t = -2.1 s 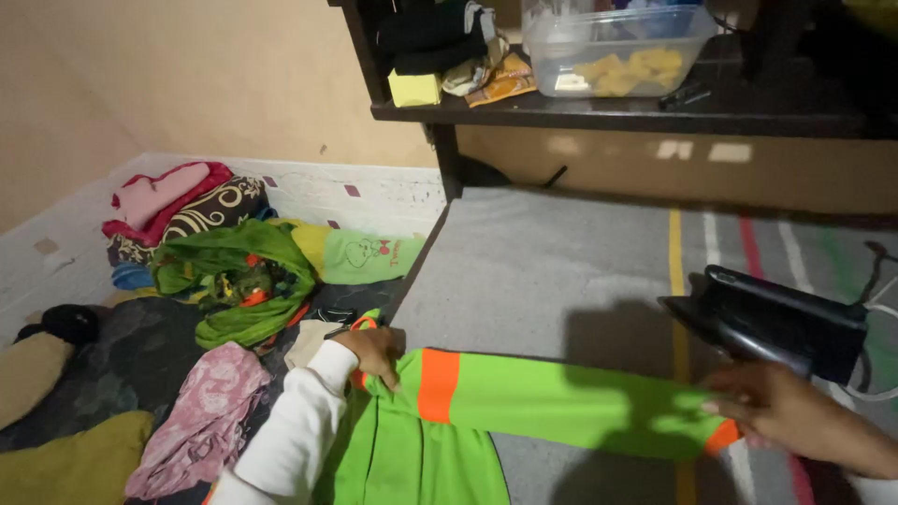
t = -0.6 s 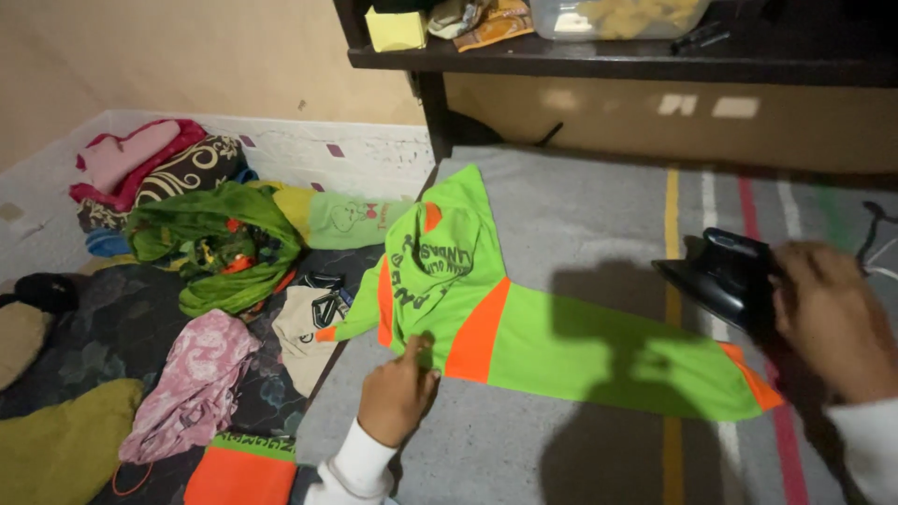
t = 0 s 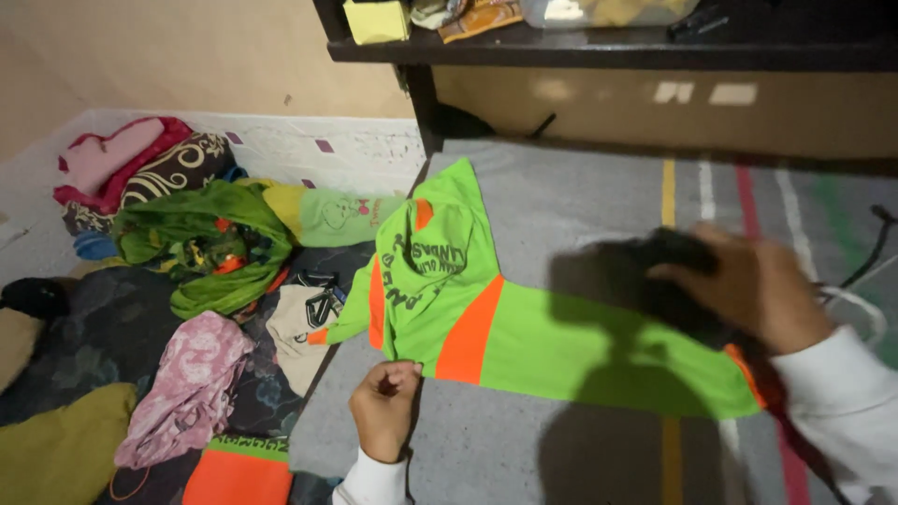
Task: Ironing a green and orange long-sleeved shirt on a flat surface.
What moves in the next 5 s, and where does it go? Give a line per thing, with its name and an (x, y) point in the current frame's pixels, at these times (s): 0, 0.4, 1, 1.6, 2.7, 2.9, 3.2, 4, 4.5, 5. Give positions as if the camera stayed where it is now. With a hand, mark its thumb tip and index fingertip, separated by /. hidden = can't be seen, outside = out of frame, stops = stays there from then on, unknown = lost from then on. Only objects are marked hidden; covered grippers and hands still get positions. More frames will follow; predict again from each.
green and orange long-sleeved shirt: (484, 317) (479, 314) (467, 309) (441, 286) (445, 285) (458, 304) stops
black clothes iron: (673, 285) (562, 363) (573, 352) (498, 345) (464, 353) (494, 384) (470, 359) (527, 312) (581, 342) (615, 342)
left hand: (414, 370)/(410, 368) (416, 369)/(409, 363) (412, 369)/(407, 359) (409, 372)/(398, 349) (405, 377)/(388, 350) (404, 379)/(386, 351) (380, 381)/(361, 358) (467, 402)/(456, 354) (464, 405)/(453, 355) (447, 391)/(452, 355)
right hand: (658, 270)/(677, 243) (526, 354)/(556, 327) (537, 357)/(551, 314) (459, 346)/(486, 306) (427, 352)/(444, 308) (461, 390)/(478, 331) (427, 363)/(447, 320) (486, 297)/(518, 277) (544, 321)/(585, 305) (583, 309)/(620, 307)

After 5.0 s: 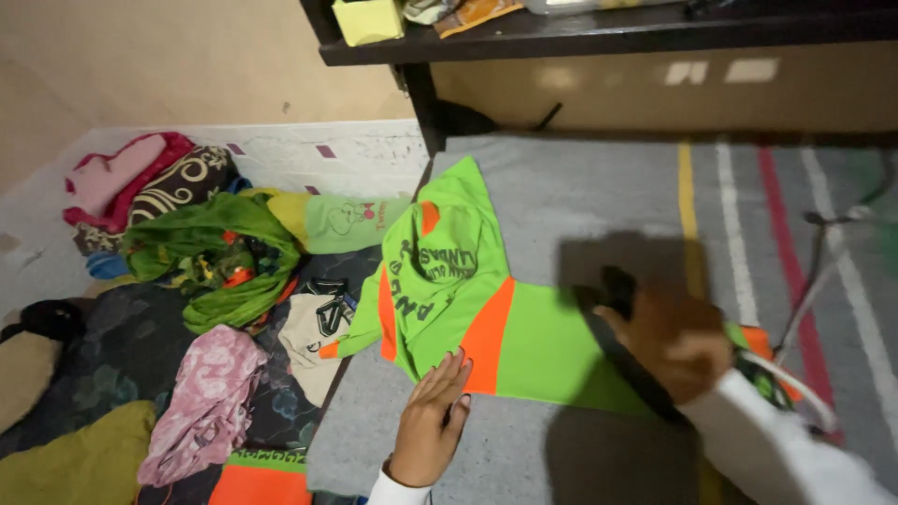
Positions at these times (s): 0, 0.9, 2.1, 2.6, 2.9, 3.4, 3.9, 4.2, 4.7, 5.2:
green and orange long-sleeved shirt: (484, 311) (484, 311) (486, 320) (674, 380) (677, 389) (658, 407) outside (715, 398) (670, 389) (668, 382)
black clothes iron: (638, 344) (634, 272) (745, 257) stops
left hand: (463, 399)/(467, 361) (462, 403)/(466, 365) (506, 405)/(514, 393) (530, 404)/(525, 329) (483, 375)/(490, 333) (455, 370)/(456, 336) (446, 438)/(451, 425) (379, 325)/(375, 296) (416, 279)/(397, 270) (413, 295)/(392, 278)
right hand: (604, 311)/(643, 307) (586, 242)/(632, 221) (674, 416)/(653, 374) unknown

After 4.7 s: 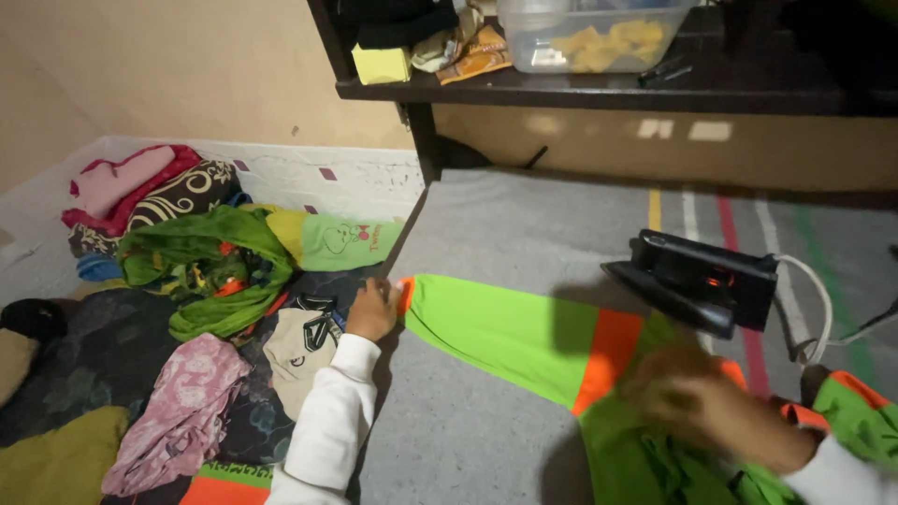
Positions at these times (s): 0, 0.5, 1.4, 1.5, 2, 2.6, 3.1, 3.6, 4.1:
green and orange long-sleeved shirt: (631, 400) (633, 397) (630, 383) (636, 380) (609, 397) (561, 389) (582, 408) (588, 347) (581, 380)
black clothes iron: (695, 285) (695, 285) (671, 280) (684, 279) (573, 323) (459, 309) (526, 352) (443, 323) (510, 364)
left hand: (402, 290)/(385, 280) (398, 305)/(379, 288) (390, 289)/(376, 281) (392, 293)/(377, 285) (391, 311)/(379, 284) stops
right hand: (657, 405)/(648, 383) (652, 464)/(641, 461) (674, 248)/(686, 210) (669, 252)/(686, 225) (564, 317)/(572, 276) (433, 320)/(454, 290) (500, 348)/(515, 308) (420, 332)/(442, 302) (492, 364)/(498, 316)

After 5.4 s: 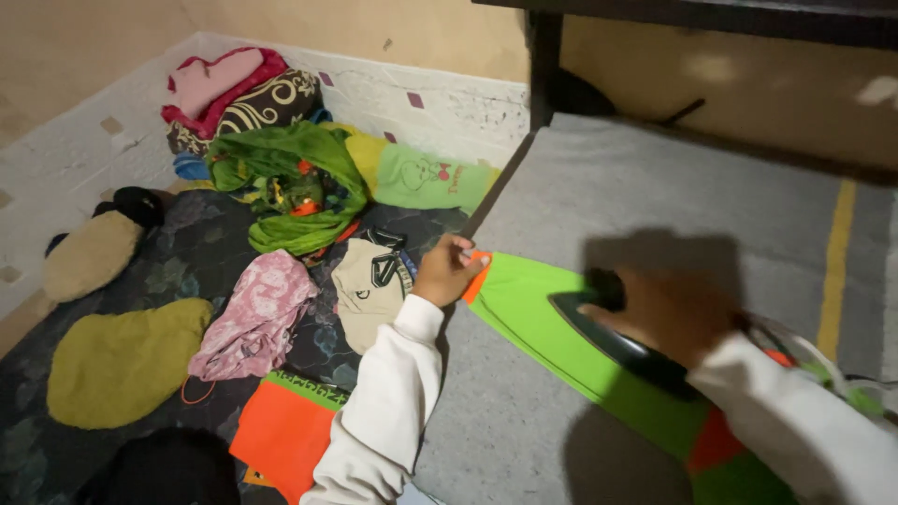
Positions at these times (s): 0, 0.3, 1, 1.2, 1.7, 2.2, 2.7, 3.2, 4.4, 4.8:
green and orange long-sleeved shirt: (666, 418) (650, 409) (646, 405) (643, 405) (674, 417) (650, 422) (683, 411) (702, 366) stops
black clothes iron: (631, 334) (577, 285) (584, 287) (572, 278) (708, 362) (573, 311) (651, 391) (557, 330) (605, 388) (597, 375)
left hand: (484, 263)/(466, 248) (476, 263)/(461, 248) (474, 266)/(472, 258) (473, 266)/(472, 259) (471, 265)/(472, 259) (463, 267)/(470, 257) stops
right hand: (579, 316)/(607, 288) (526, 270)/(563, 251) (532, 273)/(569, 254) (521, 261)/(554, 245) (649, 326)/(682, 299) (523, 294)/(553, 274) (595, 366)/(620, 321) (503, 319)/(538, 296) (554, 375)/(582, 335) (545, 363)/(576, 320)

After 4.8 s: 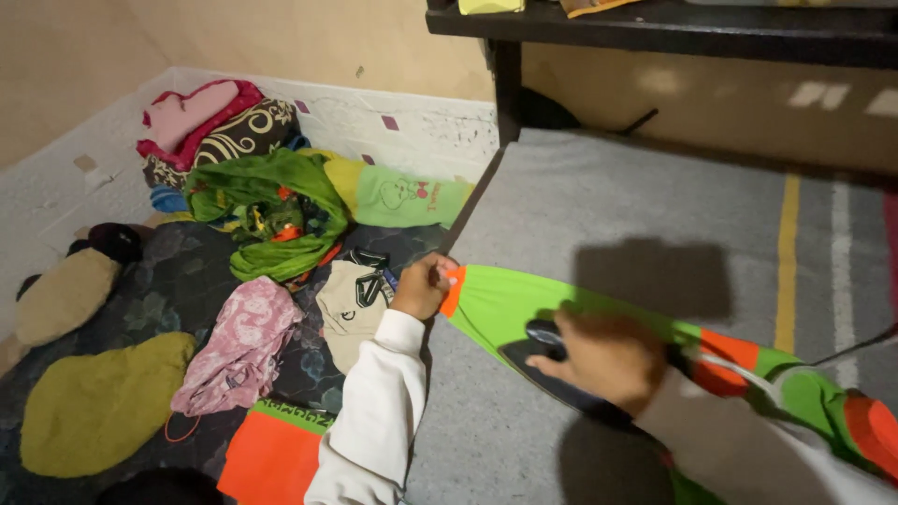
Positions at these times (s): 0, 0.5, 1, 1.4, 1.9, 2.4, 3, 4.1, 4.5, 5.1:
green and orange long-sleeved shirt: (688, 358) (695, 367) (646, 416) (649, 410) (651, 408) (652, 408) (626, 396) (753, 456) stops
black clothes iron: (582, 372) (578, 358) (588, 342) (589, 326) (609, 321) (602, 303) (544, 279) (737, 370) (744, 419) (870, 292)
left hand: (448, 278)/(453, 268) (446, 276)/(451, 267) (444, 280)/(451, 266) (447, 278)/(451, 266) (446, 283)/(456, 264) (444, 281)/(453, 266) (443, 282)/(452, 264) (555, 329)/(563, 289) (551, 330)/(553, 284) (550, 329)/(552, 282)
right hand: (532, 363)/(559, 319) (527, 343)/(556, 314) (535, 330)/(566, 302) (534, 311)/(562, 290) (558, 306)/(585, 285) (549, 290)/(586, 269) (501, 271)/(536, 250) (713, 399)/(708, 346) (724, 437)/(721, 378) (832, 261)/(890, 257)

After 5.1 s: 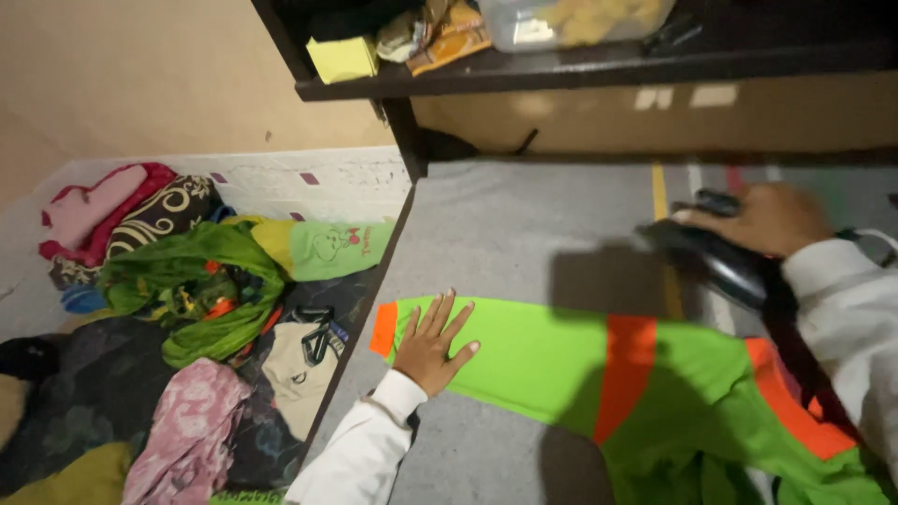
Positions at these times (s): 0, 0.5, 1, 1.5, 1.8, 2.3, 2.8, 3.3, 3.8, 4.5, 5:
green and orange long-sleeved shirt: (659, 400) (659, 400) (693, 401) (614, 438) (532, 373) (482, 326) (592, 393) (597, 379) (577, 362) (580, 364) (570, 363)
black clothes iron: (723, 255) (790, 196) (798, 209) (812, 204) stops
left hand: (475, 346)/(469, 301) (507, 333)/(498, 297) (634, 323)/(630, 302) (405, 305)/(407, 304) (349, 296)/(343, 282) (303, 322)/(298, 312) (410, 465)/(418, 448) (530, 349)/(525, 289) (422, 298)/(425, 271) (426, 268)/(418, 232) (361, 417)/(359, 419)
right hand: (689, 235)/(734, 222) (835, 185)/(832, 192) (839, 246)/(883, 236) (729, 370)/(724, 339) (650, 197)/(661, 160) (570, 379)/(591, 323) (830, 405)/(777, 391) (676, 286)/(667, 256) (737, 259)/(734, 254) (756, 290)/(758, 262) (719, 344)/(715, 332)

